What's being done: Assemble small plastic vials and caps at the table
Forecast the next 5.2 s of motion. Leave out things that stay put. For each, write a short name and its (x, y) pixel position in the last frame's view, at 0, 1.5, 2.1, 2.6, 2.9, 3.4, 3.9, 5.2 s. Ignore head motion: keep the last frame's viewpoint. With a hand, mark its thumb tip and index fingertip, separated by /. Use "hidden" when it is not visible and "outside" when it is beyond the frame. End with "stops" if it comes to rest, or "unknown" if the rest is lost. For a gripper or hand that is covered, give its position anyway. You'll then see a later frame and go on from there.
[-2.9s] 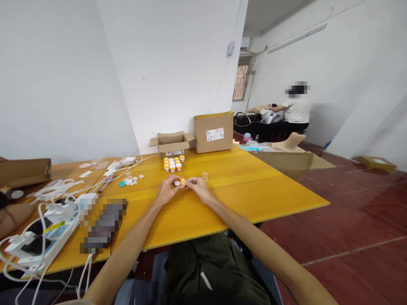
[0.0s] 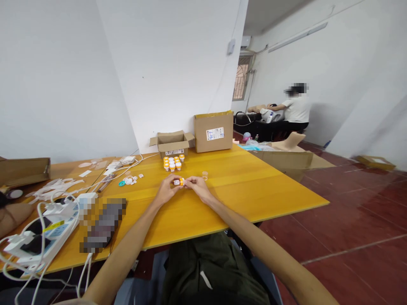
small clear plastic cap: (205, 175) (205, 175) (205, 175) (205, 175) (205, 175) (205, 175) (205, 175) (187, 179)
right hand: (182, 182)/(183, 184) (182, 182)/(183, 184) (182, 182)/(183, 183) (182, 182)/(183, 184) (182, 181)/(183, 185) (183, 180)/(184, 185) (188, 176)/(187, 179) (187, 180)/(185, 176)

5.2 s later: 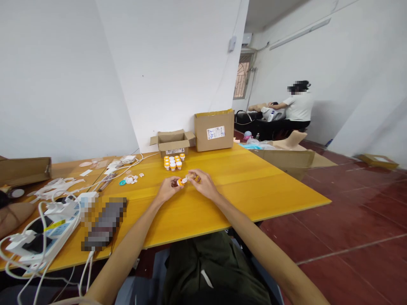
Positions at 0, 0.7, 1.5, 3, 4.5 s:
right hand: (188, 179)/(186, 175) (185, 184)/(182, 181) (186, 183)/(182, 182) (184, 180)/(186, 187) (183, 181)/(184, 186)

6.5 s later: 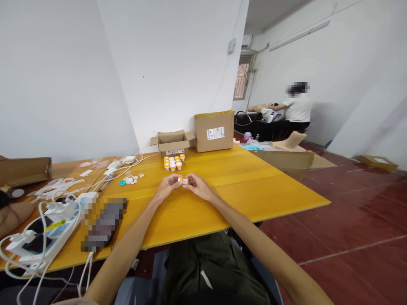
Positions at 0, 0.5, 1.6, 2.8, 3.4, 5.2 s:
left hand: (184, 183)/(183, 179) (184, 183)/(183, 178) (184, 183)/(183, 179) (183, 182)/(183, 180) (187, 186)/(184, 184) (164, 173)/(161, 167)
right hand: (181, 186)/(184, 183) (181, 187)/(184, 182) (181, 186)/(184, 183) (181, 185)/(184, 186) (183, 190)/(177, 177) unknown

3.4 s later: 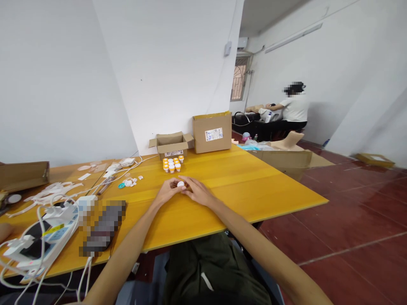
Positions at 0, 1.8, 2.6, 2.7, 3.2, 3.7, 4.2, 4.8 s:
small orange and white vial piece: (181, 185) hidden hidden hidden hidden (180, 180) (178, 176) hidden
bunch of small white and teal plastic parts: (129, 183) (129, 183) (125, 184) (124, 184) (126, 183) (137, 186) (156, 189) (179, 194)
left hand: (186, 188)/(183, 185) (163, 175)/(160, 169) (175, 178)/(175, 182) (175, 176)/(175, 181) (178, 176)/(178, 182) (185, 178)/(184, 184) (182, 175)/(183, 179) (175, 176)/(175, 183)

